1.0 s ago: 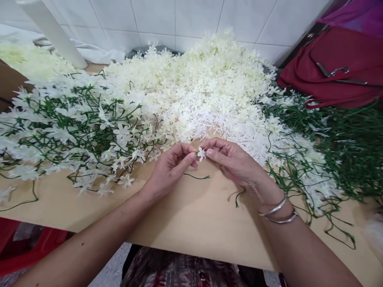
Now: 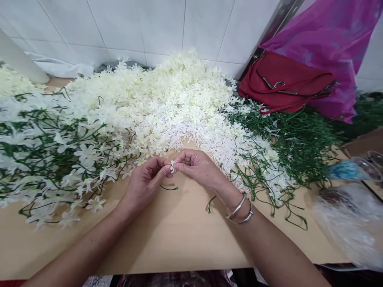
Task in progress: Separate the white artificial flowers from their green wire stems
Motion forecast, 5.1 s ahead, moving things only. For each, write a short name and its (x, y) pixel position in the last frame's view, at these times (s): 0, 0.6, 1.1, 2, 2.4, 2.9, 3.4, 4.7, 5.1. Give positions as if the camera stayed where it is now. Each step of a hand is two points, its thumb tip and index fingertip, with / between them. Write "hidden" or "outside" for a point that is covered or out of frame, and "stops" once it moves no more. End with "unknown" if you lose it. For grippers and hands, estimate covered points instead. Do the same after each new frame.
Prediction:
green forked wire stem: (165, 188) (172, 203) (173, 192) (173, 192) (173, 192) (173, 192) (173, 192) (177, 186) (180, 184)
small white artificial flower: (172, 167) (181, 178) (182, 176) (182, 176) (182, 176) (182, 176) hidden (190, 186) (193, 184)
small white artificial flower: hidden hidden (183, 152) (170, 151) (180, 144) (193, 148) (193, 147) (191, 160) (188, 163)
white plastic stamen: hidden hidden hidden (185, 142) (192, 147) (195, 148) hidden hidden hidden
left hand: (172, 166)/(171, 169) (176, 176)/(175, 178) (182, 152)/(185, 156) (175, 149)/(168, 148) (186, 143)/(176, 146) (190, 144)/(190, 148) (197, 151)/(196, 149) (180, 165)/(178, 171) (179, 167)/(180, 173)
right hand: (169, 166)/(174, 166) (211, 138)/(207, 135) (189, 154)/(183, 159) (190, 140)/(185, 143) (194, 147)/(198, 147) (197, 149)/(198, 150) (196, 152)/(195, 154) (191, 158)/(192, 161) (186, 161)/(190, 165)

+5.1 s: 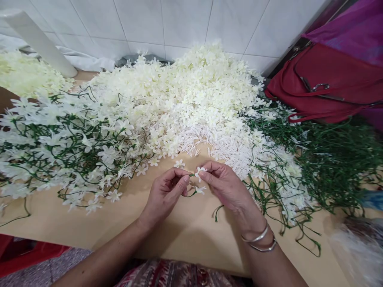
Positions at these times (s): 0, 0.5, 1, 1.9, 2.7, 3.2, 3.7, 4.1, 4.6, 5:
green forked wire stem: (189, 194) (189, 197) (189, 196) (187, 192) (187, 193) (168, 185) hidden hidden hidden hidden
small white artificial flower: (199, 173) (198, 174) (194, 175) (193, 174) (193, 178) (177, 165) hidden hidden hidden hidden
small white artificial flower: (179, 163) (179, 163) (179, 163) (179, 163) (179, 163) (179, 163) (179, 163) (184, 165) (193, 168) (192, 151)
left hand: (190, 176)/(190, 180) (192, 177)/(191, 183) (191, 176)/(190, 182) (190, 174)/(190, 177) (190, 176)/(190, 181) (171, 168)/(172, 165) (143, 162)/(126, 139) (179, 167)/(184, 168) (198, 163)/(197, 163) (192, 151)/(191, 150)
right hand: (197, 172)/(200, 174) (196, 173)/(200, 177) (192, 175)/(197, 179) (193, 173)/(194, 169) (191, 175)/(195, 176) (205, 162)/(206, 159) (204, 162)/(205, 162) (219, 174)/(218, 178) (212, 152)/(209, 150) (211, 153)/(205, 153)

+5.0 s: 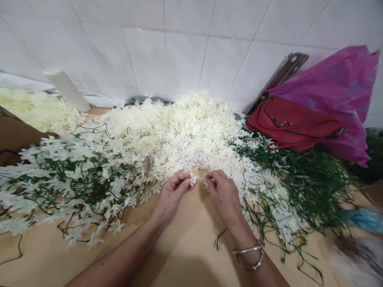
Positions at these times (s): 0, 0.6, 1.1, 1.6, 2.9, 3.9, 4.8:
small white artificial flower: (193, 179) (193, 178) (193, 178) (195, 182) (198, 184) (251, 169) (230, 173)
green forked wire stem: (221, 234) (221, 234) (221, 234) (221, 234) (221, 234) (221, 234) (204, 209)
left hand: (193, 179)/(192, 177) (193, 180)/(190, 175) (193, 180)/(190, 176) (194, 183)/(194, 178) (198, 187)/(195, 187) (209, 205)/(215, 200) (200, 209)/(204, 203)
right hand: (209, 179)/(204, 180) (204, 180)/(205, 175) (208, 179)/(211, 179) (202, 184)/(196, 183) (201, 186)/(198, 188) (251, 169)/(255, 169) (229, 172)/(233, 171)

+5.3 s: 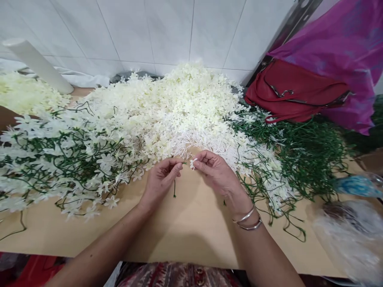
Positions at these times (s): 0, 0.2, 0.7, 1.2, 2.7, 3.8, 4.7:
small white artificial flower: (193, 163) (189, 162) (184, 162) (182, 163) (184, 164) (186, 173) (186, 173)
green forked wire stem: (175, 184) (175, 184) (174, 186) (177, 187) (179, 187) (182, 197) (182, 197)
white plastic stamen: hidden hidden hidden hidden hidden (191, 157) (204, 149)
left hand: (182, 164)/(183, 163) (181, 164)/(183, 167) (182, 165)/(183, 170) (182, 166)/(182, 171) (182, 167)/(183, 170) (181, 193)/(183, 192) (194, 146)/(193, 146)
right hand: (192, 163)/(195, 160) (191, 163)/(195, 160) (189, 163)/(194, 161) (184, 166)/(191, 163) (185, 166)/(188, 165) (195, 156)/(192, 160) (206, 150)/(206, 149)

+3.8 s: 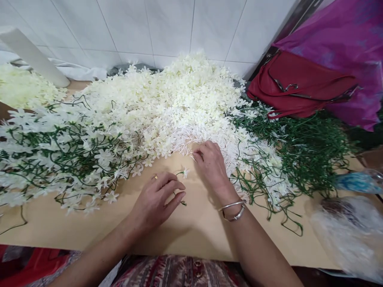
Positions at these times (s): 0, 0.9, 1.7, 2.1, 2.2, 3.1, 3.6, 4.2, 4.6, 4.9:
small white artificial flower: (186, 172) (186, 172) (186, 172) (186, 172) (186, 172) (186, 172) (178, 188) (176, 193) stops
green forked wire stem: (180, 196) (180, 196) (180, 196) (180, 196) (180, 196) (179, 187) (172, 182) (171, 187) stops
small white artificial flower: hidden (193, 145) (198, 155) (196, 149) (196, 152) (204, 148) (191, 160) (185, 164) (183, 166) (181, 166)
white plastic stamen: (191, 153) (204, 144) (198, 154) hidden hidden hidden hidden hidden hidden hidden
left hand: (180, 188)/(183, 188) (195, 142)/(194, 142) (195, 154)/(201, 151) (192, 153)/(195, 149) (192, 154)/(196, 150) (186, 197)/(188, 197) (179, 164)/(179, 165) (180, 166)/(181, 168) stops
right hand: (196, 152)/(192, 156) (207, 146)/(207, 145) (197, 151)/(202, 143) (196, 150)/(200, 143) (196, 151)/(199, 143) (202, 146)/(206, 147) (189, 159)/(192, 159) (182, 163)/(187, 161) (181, 164)/(185, 163) (179, 164)/(184, 164)

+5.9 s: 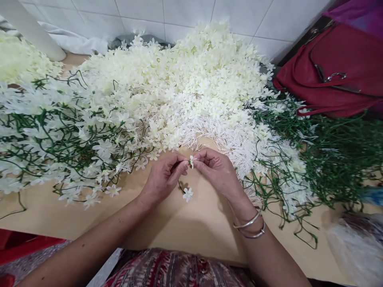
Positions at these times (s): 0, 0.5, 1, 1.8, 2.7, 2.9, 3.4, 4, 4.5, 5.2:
small white artificial flower: (188, 195) (174, 187) hidden hidden hidden hidden hidden hidden hidden hidden
green forked wire stem: (181, 187) (165, 183) hidden hidden hidden hidden hidden hidden hidden hidden
small white artificial flower: (191, 162) (182, 151) hidden hidden hidden hidden hidden hidden hidden hidden
green forked wire stem: hidden hidden (248, 200) (200, 166) (190, 193) (186, 188) (198, 176) (197, 175) (196, 191) (186, 180)
left hand: (187, 162)/(187, 167) (172, 149)/(176, 148) (172, 178)/(180, 161) (192, 161)/(198, 157) (195, 170)/(203, 163) (197, 173)/(201, 160) (188, 162)/(193, 155) (179, 152)/(181, 146) (194, 167)/(197, 163) (189, 159)/(189, 157)
right hand: (190, 161)/(193, 162) (196, 157)/(199, 150) (272, 166)/(271, 165) (203, 177)/(194, 175) (200, 194)/(190, 192) (191, 195)/(180, 192) (240, 175)/(234, 168) (201, 166)/(201, 170) (194, 174)/(195, 181) (206, 149)/(206, 151)

